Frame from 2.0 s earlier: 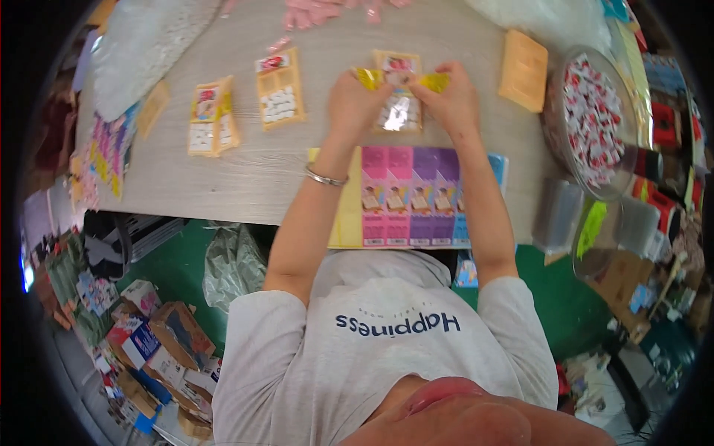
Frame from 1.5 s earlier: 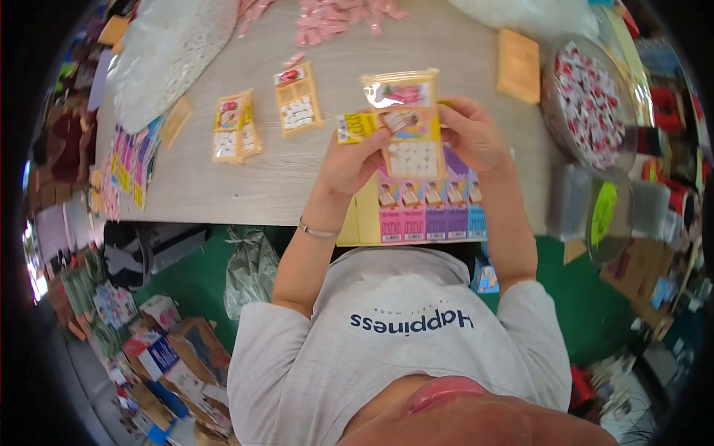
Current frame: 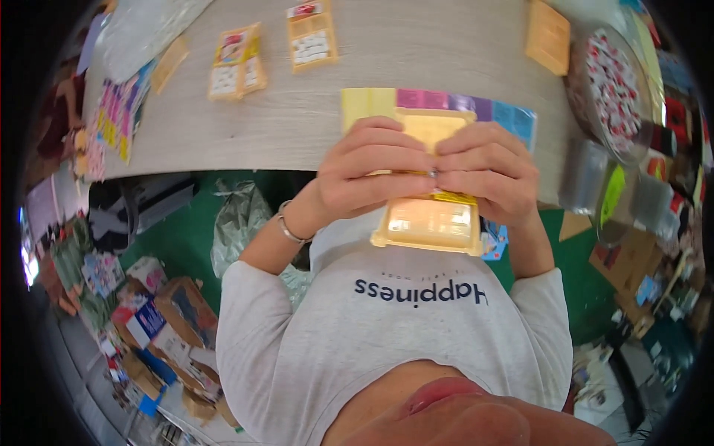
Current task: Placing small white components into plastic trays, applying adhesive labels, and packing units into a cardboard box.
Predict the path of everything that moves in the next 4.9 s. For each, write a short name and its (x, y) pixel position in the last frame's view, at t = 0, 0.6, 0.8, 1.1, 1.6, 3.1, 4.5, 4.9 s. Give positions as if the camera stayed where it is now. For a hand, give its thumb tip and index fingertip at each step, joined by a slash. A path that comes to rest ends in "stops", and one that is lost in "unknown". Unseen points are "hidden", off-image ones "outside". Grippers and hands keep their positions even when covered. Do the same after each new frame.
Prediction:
orange candy tray with yellow label: (431, 184) (231, 65) (249, 41) (236, 54) stops
orange candy tray with strawberry packet: (311, 36) (311, 36) (311, 36) (311, 36) (360, 28) (377, 53) stops
pink label strip: (408, 99) (408, 99) (408, 99) (408, 99) (408, 99) (408, 99) (368, 44) (378, 39)
clear plastic lid: hidden hidden hidden hidden (586, 168) (377, 53) stops
left hand: (419, 188)/(434, 179) (226, 55)/(217, 51) (260, 50)/(238, 39) (295, 28)/(259, 6) (409, 61)/(382, 16) (355, 54)/(340, 27) (369, 60)/(362, 52) (366, 38)/(355, 44)
right hand: (440, 191)/(444, 176) (460, 108)/(473, 65) (539, 114)/(556, 93) (583, 178)/(587, 177) (581, 168)/(577, 169) (426, 79)/(438, 70) (411, 37)/(424, 30) (415, 40)/(429, 36)

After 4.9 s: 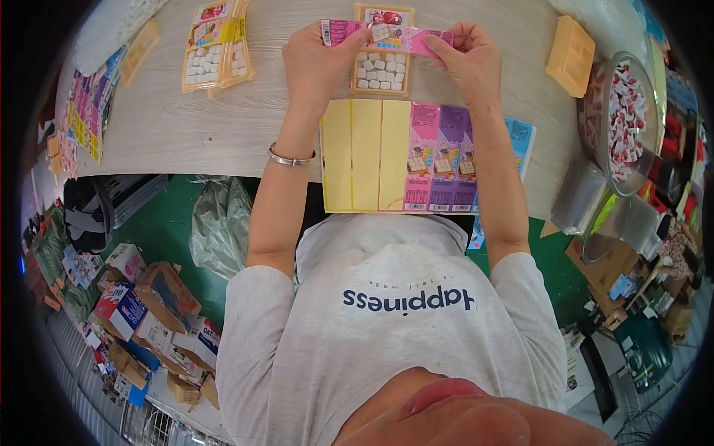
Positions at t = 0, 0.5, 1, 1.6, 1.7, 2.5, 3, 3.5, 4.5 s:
orange candy tray with strawberry packet: (382, 51) (383, 54) (389, 54) (388, 56) (386, 56) (456, 120) (483, 193) (426, 254) (225, 58)
pink label strip: (386, 37) (386, 42) (387, 43) (388, 43) (385, 44) (437, 106) (442, 178) (443, 244) (219, 49)
clear plastic lid: (382, 51) (384, 54) (391, 53) (391, 54) (388, 54) (458, 122) hidden hidden (226, 58)
left hand: (370, 33)/(355, 37) (373, 41)/(347, 43) (365, 38)/(348, 41) (374, 46)/(354, 43) (372, 47)/(355, 43) (417, 105)/(413, 69) (403, 199)/(359, 173) (413, 258)/(422, 253) (197, 51)/(204, 37)
right hand: (425, 38)/(442, 35) (408, 48)/(443, 34) (416, 45)/(441, 36) (423, 46)/(444, 40) (421, 45)/(442, 39) (488, 120)/(482, 93) (491, 184)/(500, 166) (447, 262)/(445, 256) (229, 53)/(238, 46)

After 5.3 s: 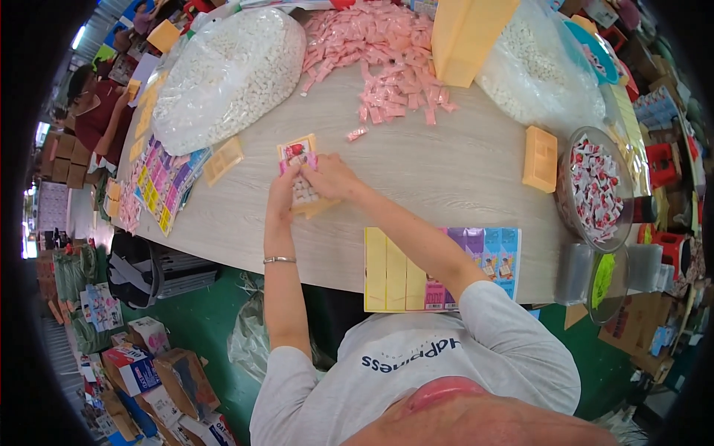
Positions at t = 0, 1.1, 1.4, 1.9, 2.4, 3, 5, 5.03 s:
orange candy tray with strawberry packet: (300, 169) (482, 165) (476, 161) (492, 133) (507, 168) stops
pink label strip: (292, 165) (479, 161) (474, 157) (492, 128) (516, 163) (516, 163) hidden hidden
stack of labeled orange trays: (309, 187) (473, 163) (471, 159) (491, 139) (502, 189) stops
blue and white cardboard box: hidden outside outside (170, 52) (328, 319) (417, 200) (444, 257) (443, 255)
left hand: (297, 159)/(306, 165) (297, 20)/(292, 14) outside unknown
right hand: (303, 166)/(315, 164) (483, 156)/(476, 146) (484, 150)/(479, 141) (500, 132)/(510, 133) (330, 264)/(303, 223) (464, 201)/(454, 179) (511, 286)/(518, 241) (538, 293)/(551, 246)

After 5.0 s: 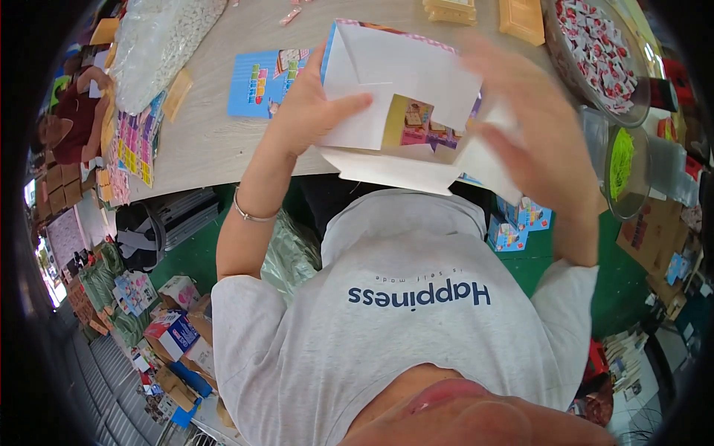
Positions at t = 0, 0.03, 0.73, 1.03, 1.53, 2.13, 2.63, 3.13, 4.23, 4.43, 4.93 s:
stack of labeled orange trays: (450, 10) (450, 10) (450, 10) (450, 10) (450, 10) (450, 10) (450, 10) (450, 10) (450, 10) outside (400, 5)
blue and white cardboard box: (399, 109) (400, 108) (398, 109) (403, 112) (404, 114) (403, 107) (408, 95) (416, 112) (227, 92) (242, 80) (267, 52)
left hand: (377, 100)/(348, 35) (371, 99)/(345, 41) (363, 108)/(342, 58) (362, 108)/(343, 60) (369, 110)/(346, 60) (368, 108)/(343, 61) (355, 58)/(333, 18) (344, 59)/(363, 48) (257, 76)/(256, 56) (295, 66)/(286, 46) (326, 56)/(313, 34)
right hand: (492, 137)/(486, 67) (532, 146)/(540, 73) (452, 203)/(435, 95) (472, 123)/(468, 98) (430, 73)/(450, 72) (457, 146)/(451, 130) (392, 160)/(399, 103) (405, 181)/(420, 117) (312, 160)/(305, 155) outside (391, 14)/(406, 6)

